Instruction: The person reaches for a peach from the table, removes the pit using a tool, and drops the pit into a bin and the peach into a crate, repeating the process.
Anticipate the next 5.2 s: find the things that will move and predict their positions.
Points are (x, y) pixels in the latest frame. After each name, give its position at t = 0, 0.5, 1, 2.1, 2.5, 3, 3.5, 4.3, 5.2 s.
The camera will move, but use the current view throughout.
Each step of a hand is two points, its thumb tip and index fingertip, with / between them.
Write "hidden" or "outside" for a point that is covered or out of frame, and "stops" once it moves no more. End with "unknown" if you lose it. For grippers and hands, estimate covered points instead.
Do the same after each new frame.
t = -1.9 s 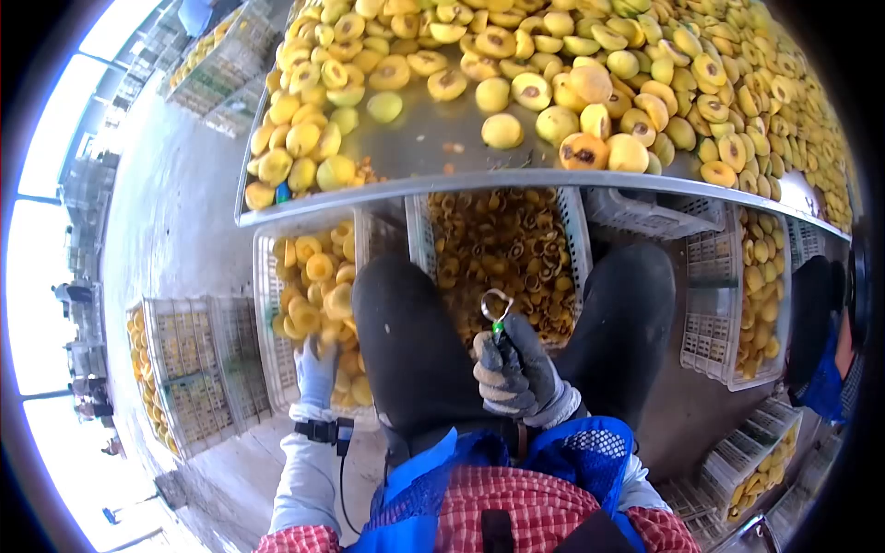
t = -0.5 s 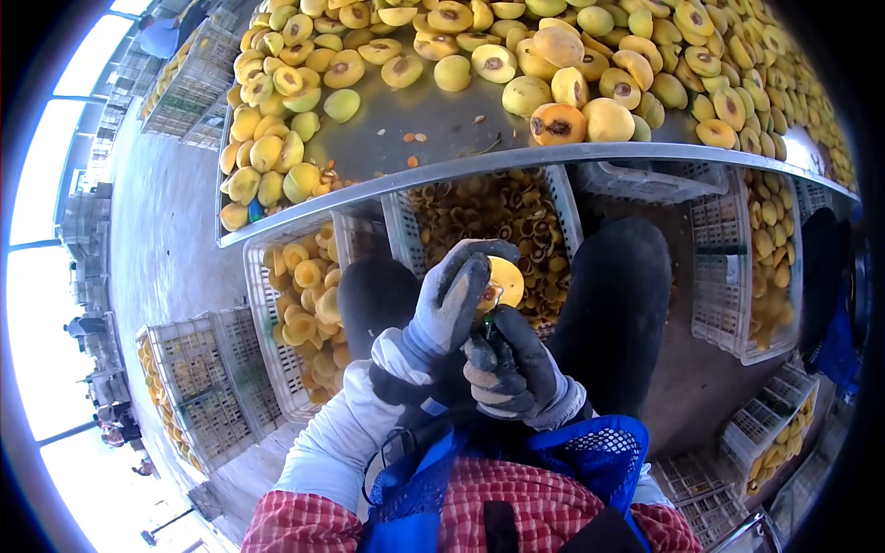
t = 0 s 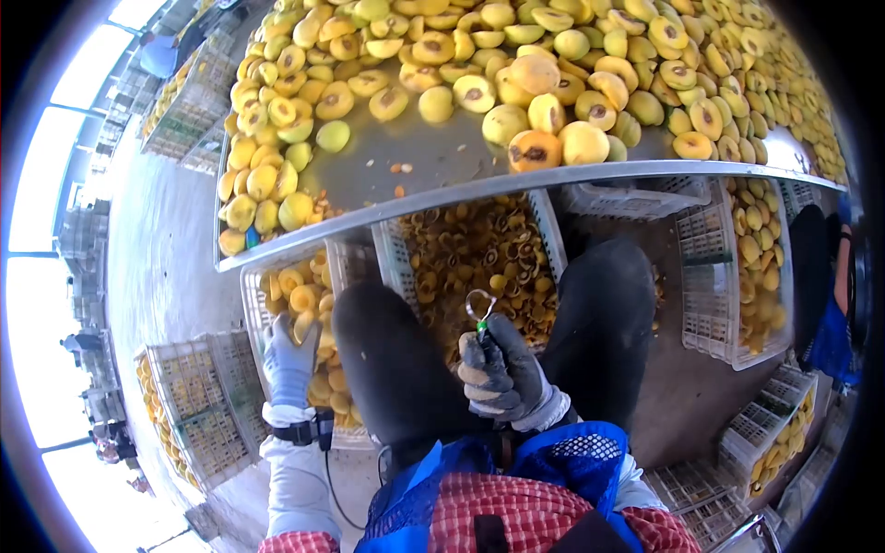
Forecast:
metal loop pitting tool with green collar: (481, 325) (510, 281) (580, 248) (474, 340) (471, 343) (480, 353) (449, 381) (461, 361) (560, 263)
orange peach half with dark pit: (534, 151) (549, 149) (530, 190) (457, 315) (455, 315) (454, 327) (460, 342) hidden hidden
large golden peach half: (584, 144) (584, 144) (584, 144) (584, 144) (584, 144) (584, 144) (584, 144) (584, 144) (457, 160)
left hand: (308, 325)/(284, 312) (548, 154)/(535, 120) (533, 198)/(520, 171) (456, 304)/(463, 287) (457, 310)/(453, 290) (467, 329)/(444, 299) (426, 322)/(473, 318) (323, 386)/(314, 379) (469, 180)/(457, 126)
right hand: (495, 316)/(484, 360) (521, 280)/(494, 313) (568, 256)/(551, 254) (460, 357)/(451, 345) (468, 349)/(456, 350) (466, 362)/(459, 347) (464, 371)/(448, 415) (473, 349)/(448, 397) (564, 270)/(531, 294)

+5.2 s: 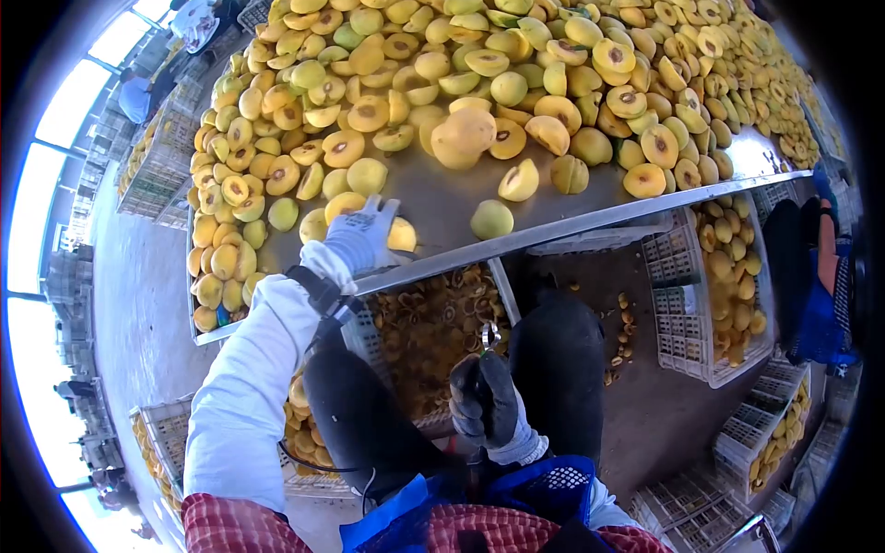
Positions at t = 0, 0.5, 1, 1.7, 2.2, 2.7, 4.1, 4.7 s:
metal loop pitting tool with green collar: (488, 347) (420, 377) (399, 427) (398, 450) (395, 451) (392, 454) (381, 468) (389, 442)
large golden peach half: (397, 235) (369, 387) (367, 407) (389, 412) (375, 427) (386, 424) (377, 439) hidden
left hand: (406, 259)/(392, 202) (328, 397)/(352, 344) (352, 406)/(357, 386) (383, 408)/(389, 390) (385, 419)/(383, 392) (393, 415)/(399, 400) (382, 428)/(388, 410) (272, 432)/(259, 429)
right hand: (493, 353)/(460, 380) (390, 405)/(393, 392) (393, 444)/(397, 426) (408, 437)/(396, 471) (409, 437)/(397, 479) (411, 439)/(390, 480) (392, 452)/(391, 495) (405, 430)/(387, 469)

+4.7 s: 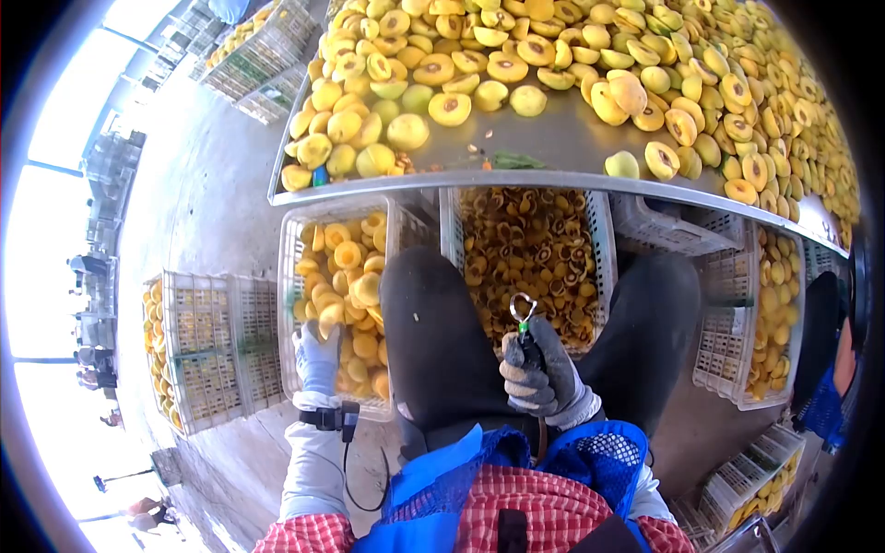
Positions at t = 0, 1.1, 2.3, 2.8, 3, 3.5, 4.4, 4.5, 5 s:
metal loop pitting tool with green collar: (523, 326) (543, 279) (543, 319) (544, 324) (551, 325) (552, 324) (555, 314) (558, 314) (539, 337)
pale yellow peach half: (407, 133) (522, 250) (522, 291) (523, 299) (534, 299) (533, 298) (552, 293) (553, 294) (541, 298)
left hand: (334, 313)/(317, 309) (532, 263)/(518, 219) (516, 280)/(518, 265) (525, 291)/(523, 279) (537, 291)/(529, 272) (536, 291)/(538, 285) (560, 285)/(562, 263) (564, 286)/(570, 264) (548, 290)/(560, 272)
right hand: (538, 319)/(515, 355) (536, 289)/(538, 290) (531, 332)/(542, 325) (538, 338)/(528, 320) (544, 341)/(545, 311) (542, 338)/(530, 320) (558, 323)/(534, 357) (566, 317)/(541, 360) (554, 323)/(543, 359)

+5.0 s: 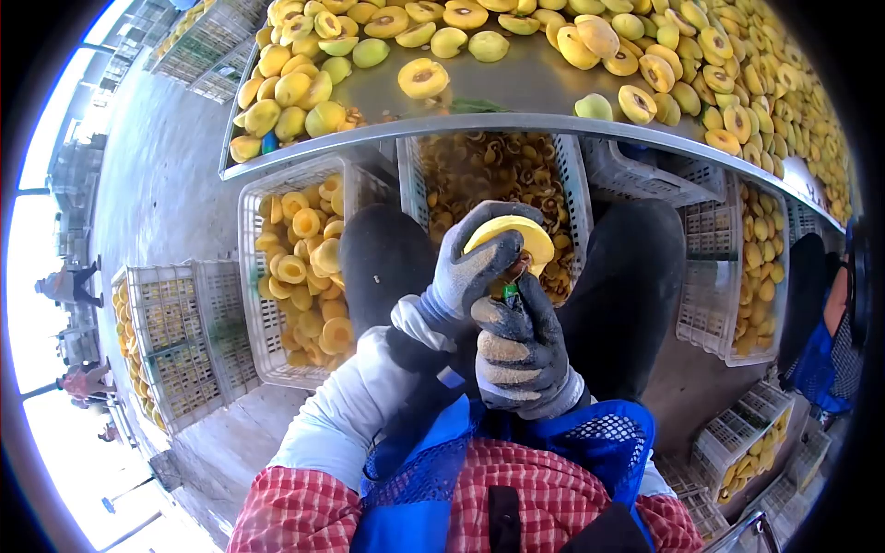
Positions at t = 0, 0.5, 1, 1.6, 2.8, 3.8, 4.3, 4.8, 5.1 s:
metal loop pitting tool with green collar: (510, 290) (506, 276) (571, 159) (537, 173) (510, 241) (546, 189) (537, 181) (560, 189) (581, 186)
pale yellow peach half: (510, 246) (315, 298) hidden hidden hidden hidden hidden hidden hidden
yellow peach half with reddish pit: (423, 79) (423, 79) (423, 79) (431, 75) (508, 212) hidden hidden hidden hidden
yellow peach half with angular edge: hidden hidden hidden hidden hidden hidden hidden (458, 72) (538, 189)
left hand: (517, 236)/(530, 216) (309, 292)/(304, 277) (555, 379)/(572, 345) (440, 85)/(416, 51) (511, 191)/(515, 178) outside (429, 21)/outside (456, 95)/(477, 35) (526, 225)/(544, 121)
right hand: (527, 275)/(517, 316) (527, 266)/(501, 308) (589, 156)/(546, 189) (531, 177)/(517, 180) (508, 263)/(490, 285) (549, 194)/(528, 213) (537, 184)/(522, 198) (556, 192)/(536, 200) (557, 196)/(541, 186)

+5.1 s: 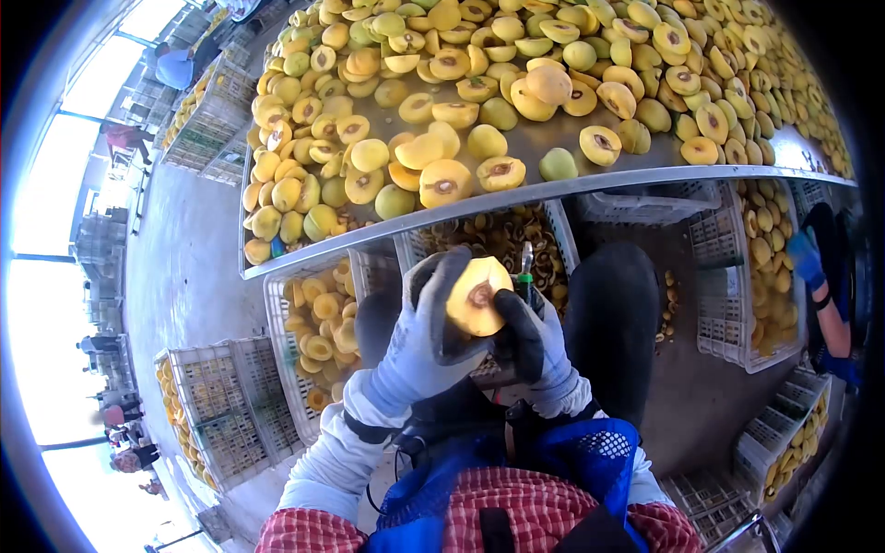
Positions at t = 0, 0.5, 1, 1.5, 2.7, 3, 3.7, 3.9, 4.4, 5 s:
metal loop pitting tool with green collar: (526, 276) (483, 345) (475, 368) (462, 375) (479, 286) (459, 321) (479, 351) (482, 354) (477, 354) (484, 347)
yellow peach half with angular edge: (478, 296) (458, 324) (467, 337) (453, 339) hidden hidden hidden hidden hidden hidden
greenish-yellow peach half: (396, 202) (396, 202) (396, 202) (396, 202) (407, 246) (435, 301) (452, 333) (458, 332) (465, 327) (477, 320)
left hand: (475, 326)/(460, 249) (438, 317)/(457, 289) (455, 326)/(472, 307) (451, 329)/(466, 309) (401, 266)/(396, 214) (417, 296)/(423, 267) (439, 329)/(435, 299) (451, 329)/(452, 302) (479, 320)/(476, 299) (487, 313)/(487, 298)
right hand: (500, 295)/(490, 283) (476, 359)/(484, 349) (488, 355)/(471, 403) (479, 356)/(468, 403) (484, 289)/(469, 312) (456, 334)/(454, 316) (472, 363)/(465, 339) (471, 370)/(461, 358) (484, 350)/(476, 390) (495, 340)/(480, 382)

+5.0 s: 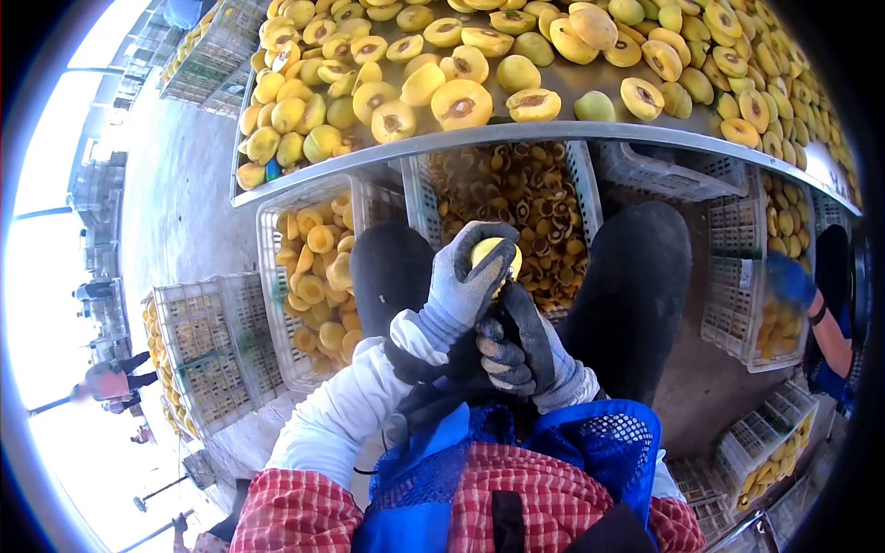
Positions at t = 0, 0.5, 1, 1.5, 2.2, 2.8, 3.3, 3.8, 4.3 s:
metal loop pitting tool with green collar: (502, 290) (494, 298) (495, 301) (473, 294) (492, 219) (475, 290) (471, 318) (475, 278) (532, 221)
greenish-yellow peach half: (496, 259) (504, 271) (441, 289) hidden hidden hidden hidden hidden hidden
yellow peach half with brown pit: (393, 122) (393, 122) (393, 122) (393, 122) (422, 206) (442, 261) (477, 276) hidden hidden
large yellow peach half with pit: (462, 105) (462, 105) (462, 105) (462, 105) (462, 105) (462, 105) (462, 105) (462, 105) (482, 97)
left hand: (510, 251)/(510, 234) (506, 253)/(520, 242) (405, 260)/(446, 253) (375, 151)/(343, 135) (431, 198)/(416, 169) (433, 254)/(435, 230) (450, 255)/(474, 254) (321, 242)/(302, 232) (491, 95)/(472, 75)
right hand: (515, 284)/(494, 332) (509, 287)/(496, 337) (514, 283)/(495, 344) (491, 283)/(473, 336) (494, 230)/(475, 259) (463, 311)/(460, 281) (488, 298)/(475, 349) (489, 273)/(468, 315) (530, 235)/(517, 247)

